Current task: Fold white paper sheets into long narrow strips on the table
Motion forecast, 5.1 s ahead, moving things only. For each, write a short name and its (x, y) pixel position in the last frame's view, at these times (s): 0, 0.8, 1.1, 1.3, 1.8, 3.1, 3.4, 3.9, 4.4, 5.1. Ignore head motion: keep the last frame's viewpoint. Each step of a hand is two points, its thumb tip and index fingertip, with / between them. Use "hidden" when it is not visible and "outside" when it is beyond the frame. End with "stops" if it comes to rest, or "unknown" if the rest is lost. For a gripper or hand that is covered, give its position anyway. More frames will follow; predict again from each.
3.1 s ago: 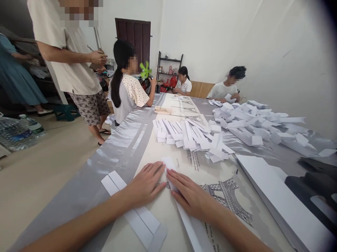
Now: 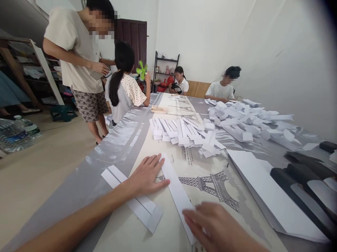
long white paper strip: (179, 193) (178, 194) (180, 195) (179, 197) (178, 198) (173, 169) (171, 166) (172, 161) (182, 163) (180, 184)
left hand: (169, 182)/(166, 160) (170, 182)/(165, 160) (169, 182)/(166, 160) (169, 182)/(166, 158) (170, 182)/(166, 159) (152, 167)/(155, 164) (151, 165)/(151, 170) (155, 168)/(150, 175) (162, 178)/(156, 184) (160, 173)/(158, 182)
right hand: (190, 217)/(177, 210) (197, 233)/(187, 226) (209, 221)/(200, 223) (182, 178)/(172, 174) (176, 175)/(165, 162) (185, 179)/(177, 179) (188, 165)/(181, 165) (193, 159)/(189, 149) (185, 158)/(181, 162) (180, 163)/(177, 168)

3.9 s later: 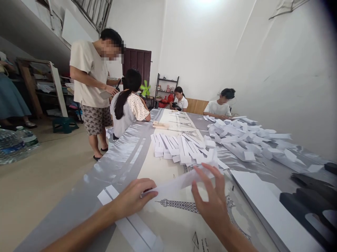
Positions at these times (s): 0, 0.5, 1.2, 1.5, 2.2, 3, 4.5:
long white paper strip: (176, 183) (186, 185) (185, 211) (173, 229) (178, 218) (174, 213) (174, 214)
left hand: (157, 191)/(152, 198) (165, 202)/(159, 210) (164, 197)/(161, 208) (169, 208)/(162, 218) (159, 194)/(160, 199) (160, 204)/(164, 202) (158, 200)/(159, 203)
right hand: (198, 182)/(194, 171) (190, 180)/(185, 184) (184, 185)/(181, 191) (167, 228)/(165, 229) (179, 202)/(173, 200) (174, 200)/(166, 194) (170, 212)/(161, 192)

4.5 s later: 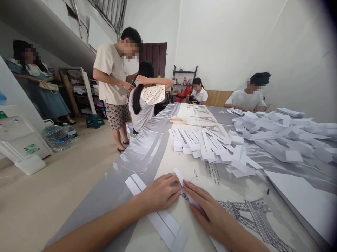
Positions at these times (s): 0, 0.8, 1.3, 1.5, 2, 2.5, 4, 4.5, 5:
long white paper strip: (197, 207) (204, 218) (203, 214) (205, 215) (210, 231) (211, 232) (209, 224) (208, 224) (207, 211)
left hand: (180, 192)/(181, 194) (180, 190)/(176, 196) (179, 187)/(179, 193) (178, 186)/(185, 182) (180, 189)/(186, 182) (180, 190)/(185, 181) (182, 190)/(186, 184) (184, 195)/(193, 190) (186, 197)/(187, 191)
right hand: (193, 205)/(183, 185) (193, 204)/(181, 185) (193, 204)/(182, 186) (194, 204)/(182, 186) (195, 203)/(182, 186) (195, 204)/(183, 187) outside unknown

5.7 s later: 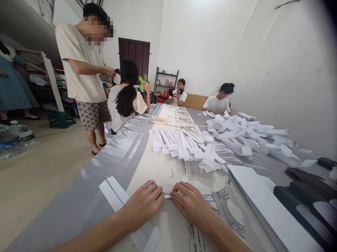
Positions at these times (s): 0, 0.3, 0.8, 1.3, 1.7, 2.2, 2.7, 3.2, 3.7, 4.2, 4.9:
long white paper strip: (168, 197) (166, 197) (167, 198) (166, 198) (165, 198) (166, 191) (168, 179) (168, 175) (167, 171) (167, 171) (165, 166)
left hand: (159, 195)/(159, 200) (158, 195)/(159, 201) (161, 198)/(160, 205) (160, 196)/(159, 206) (158, 193)/(156, 203) (153, 184)/(149, 193) (146, 177)/(142, 180) (140, 171)/(134, 175) (136, 170)/(131, 174) (135, 169)/(130, 173) (132, 160)/(129, 164)
right hand: (174, 194)/(174, 201) (173, 196)/(171, 205) (172, 199)/(171, 209) (172, 197)/(170, 207) (173, 194)/(172, 202) (180, 188)/(180, 196) (192, 183)/(194, 189) (196, 181)/(201, 188) (198, 178)/(205, 187) (199, 176)/(203, 186) (197, 177)/(199, 186)

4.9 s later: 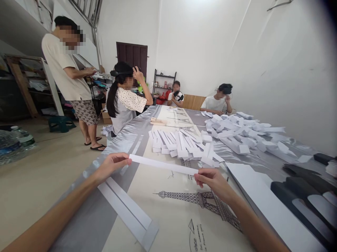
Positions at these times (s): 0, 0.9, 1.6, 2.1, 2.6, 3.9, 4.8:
long white paper strip: (164, 165) (152, 171) (153, 167) (152, 169) (143, 173) (120, 185) (132, 178)
left hand: (132, 160)/(129, 164) (154, 176)/(154, 184) (141, 158)/(133, 171) (132, 151)/(125, 160) (162, 192)/(161, 198) (164, 208)/(161, 217) (162, 204)/(159, 209)
right hand: (195, 175)/(197, 183) (175, 192)/(177, 200) (171, 191)/(173, 199) (172, 193)/(174, 201) (169, 201)/(172, 212) (166, 206)/(168, 214) (166, 212)/(171, 219)

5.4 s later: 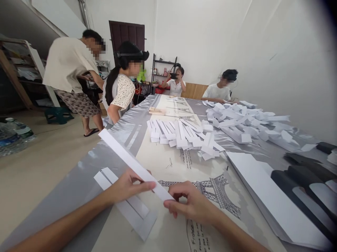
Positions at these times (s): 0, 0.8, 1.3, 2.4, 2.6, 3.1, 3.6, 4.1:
long white paper strip: (135, 167) (148, 164) (150, 164) (153, 168) (153, 171) (153, 173) (154, 167) (167, 166)
folded white paper with end flap: (126, 204) (126, 204) (126, 204) (126, 204) (126, 204) (126, 204) (126, 204) (126, 195)
left hand: (155, 185)/(151, 192) (124, 141)/(118, 149) (122, 140)/(118, 147) (132, 146)/(130, 147) (132, 147)/(129, 145) (138, 154)/(134, 144) (137, 153)/(131, 141) (140, 179)/(145, 170)
right hand: (165, 203)/(173, 213) (171, 193)/(181, 203) (173, 187)/(179, 199) (173, 181)/(175, 186) (173, 181)/(175, 180) (171, 190)/(164, 185) (172, 187)/(167, 183) (175, 181)/(172, 175)

